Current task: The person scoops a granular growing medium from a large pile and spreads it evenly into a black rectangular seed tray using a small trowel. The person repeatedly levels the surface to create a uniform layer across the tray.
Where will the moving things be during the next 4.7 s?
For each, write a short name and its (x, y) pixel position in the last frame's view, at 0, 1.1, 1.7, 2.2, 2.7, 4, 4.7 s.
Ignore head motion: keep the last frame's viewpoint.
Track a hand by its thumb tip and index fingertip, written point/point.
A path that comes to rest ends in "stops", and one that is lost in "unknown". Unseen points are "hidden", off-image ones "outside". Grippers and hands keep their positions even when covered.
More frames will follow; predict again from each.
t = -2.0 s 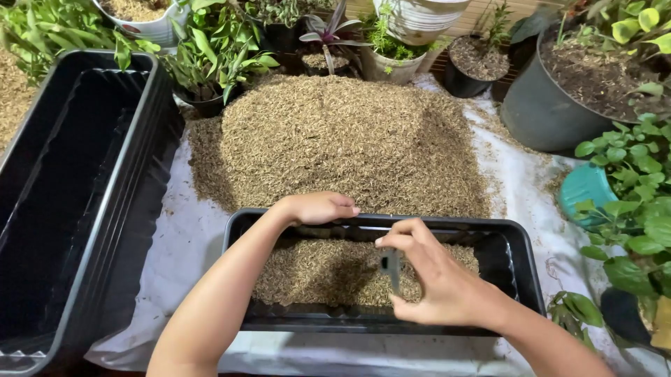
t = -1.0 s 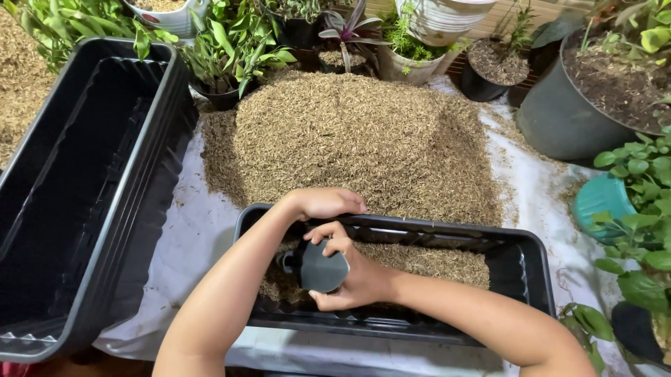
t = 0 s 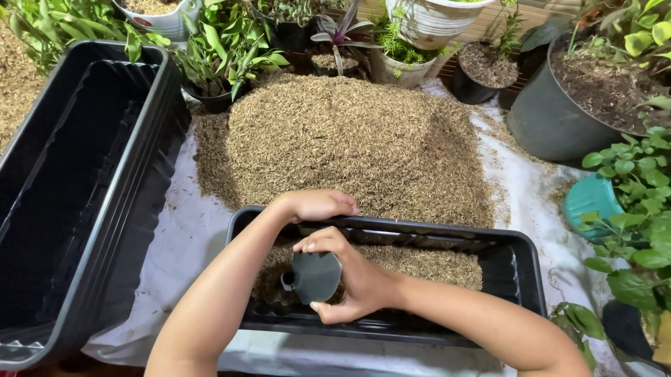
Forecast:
small dark trowel: (312, 276) (322, 258) (329, 256) (340, 246) (343, 246) (343, 291) (352, 259)
left hand: (353, 209)/(350, 223) (354, 207)/(356, 218) (352, 209)/(357, 221) (360, 209)/(363, 221) (356, 206)/(360, 218) (354, 204)/(349, 224) (354, 204)/(359, 216)
right hand: (314, 305)/(307, 250) (314, 283)/(315, 235) (323, 280)/(322, 231) (336, 271)/(333, 217) (345, 273)/(335, 222) (344, 321)/(334, 260) (350, 289)/(348, 232)

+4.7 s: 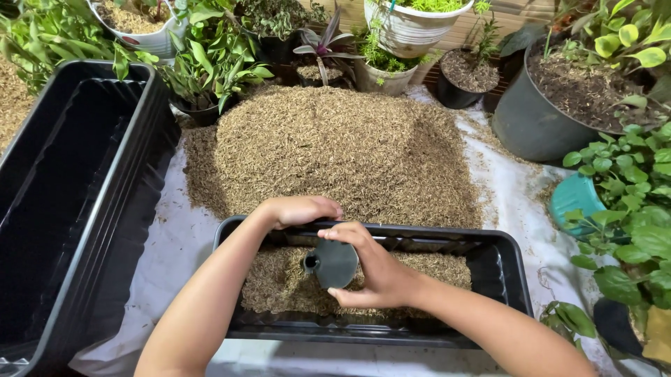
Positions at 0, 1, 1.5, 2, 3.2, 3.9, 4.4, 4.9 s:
small dark trowel: (332, 263) (333, 286) (341, 263) (347, 254) (345, 252) (362, 249) (369, 251) (386, 253)
left hand: (338, 210)/(345, 221) (337, 211)/(334, 230) (338, 211)/(338, 229) (339, 213)/(345, 226) (339, 211)/(344, 222) stops
right hand: (332, 293)/(326, 236) (337, 315)/(322, 255) (343, 291)/(332, 237) (345, 278)/(339, 230) (359, 255)/(365, 261) (376, 254)/(382, 261) (384, 252)/(386, 260) (403, 255)/(404, 263)

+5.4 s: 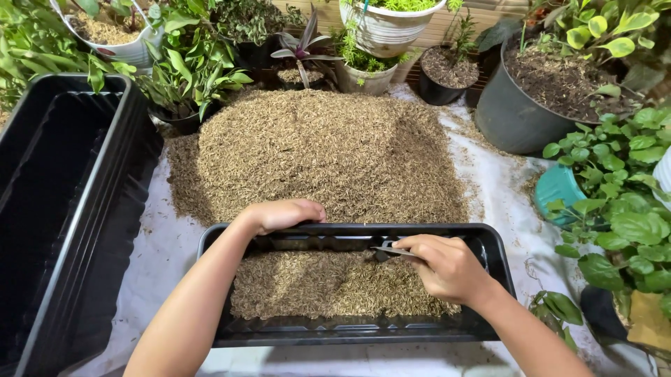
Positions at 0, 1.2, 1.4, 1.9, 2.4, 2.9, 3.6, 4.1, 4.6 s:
small dark trowel: (392, 251) (333, 259) (325, 267) (319, 284) (333, 285) (342, 269) (352, 250) (356, 267) (354, 282)
right hand: (405, 254)/(412, 262) (341, 263)/(347, 267) (336, 269)/(343, 274) (339, 286)/(337, 288) (344, 289)/(331, 278) (349, 269)/(357, 276) (364, 253)/(371, 260) (360, 266)/(372, 273) (366, 280)/(353, 275)

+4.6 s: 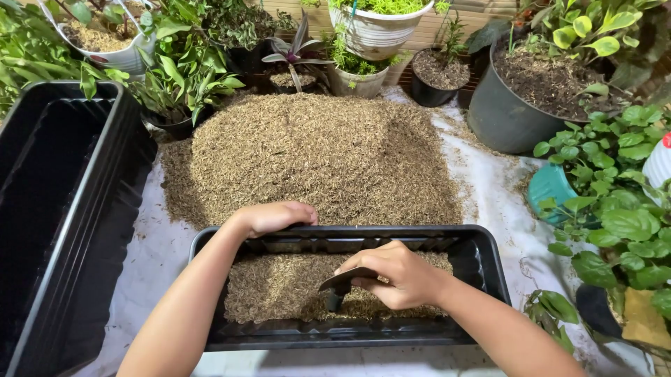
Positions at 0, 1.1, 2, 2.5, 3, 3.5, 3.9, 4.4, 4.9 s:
small dark trowel: (344, 282) (361, 246) (381, 251) (385, 258) (377, 267) (372, 277) (374, 279) (380, 264) (382, 249)
right hand: (355, 280)/(342, 275) (371, 245)/(366, 247) (394, 253)/(401, 262) (393, 258)/(400, 267) (388, 268)/(383, 259) (380, 277)/(372, 266) (382, 278)/(373, 272) (385, 265)/(380, 254) (391, 248)/(396, 259)

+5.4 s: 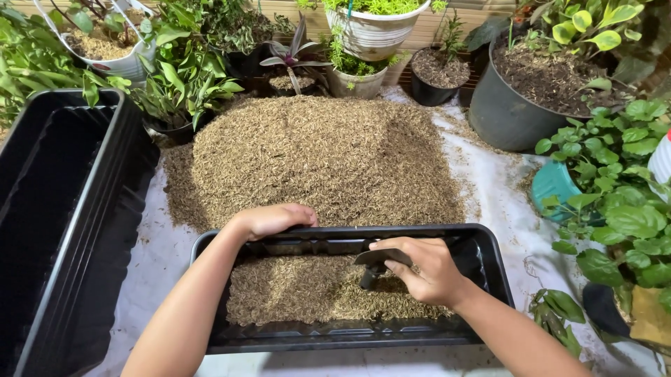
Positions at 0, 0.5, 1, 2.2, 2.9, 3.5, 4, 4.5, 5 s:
small dark trowel: (379, 260) (375, 277) (386, 273) (387, 251) (421, 250) (452, 248) (472, 247) (477, 264) (489, 292)
right hand: (387, 257)/(382, 257) (381, 277)/(369, 267) (392, 272)/(386, 266) (394, 253)/(399, 259) (432, 249)/(436, 258) (463, 246)/(462, 251) (485, 247)/(483, 246) (490, 266)/(489, 257) (499, 292)/(495, 284)

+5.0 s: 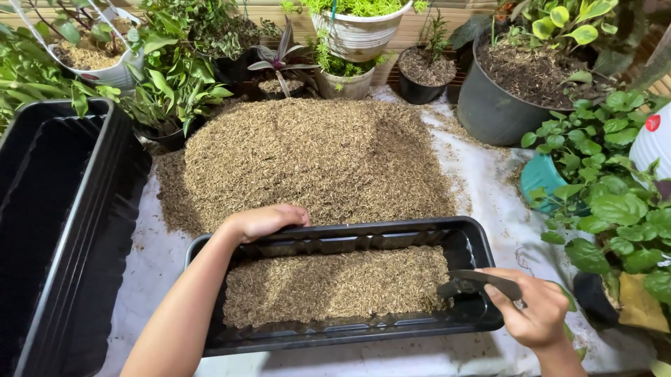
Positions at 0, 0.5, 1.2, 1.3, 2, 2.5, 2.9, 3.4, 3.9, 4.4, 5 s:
small dark trowel: (479, 283) (475, 283) (468, 253) (470, 252) (440, 250) (408, 253) (396, 253) (391, 268) (407, 287) (429, 287) (418, 268)
right hand: (488, 283)/(485, 275) (490, 283)/(488, 272) (482, 253)/(491, 245) (486, 252)/(493, 242) (451, 250)/(448, 236) (420, 249)/(411, 246) (407, 249)/(403, 253) (400, 271)/(393, 258) (415, 286)/(412, 274) (436, 286)/(435, 272) (426, 268)/(422, 260)

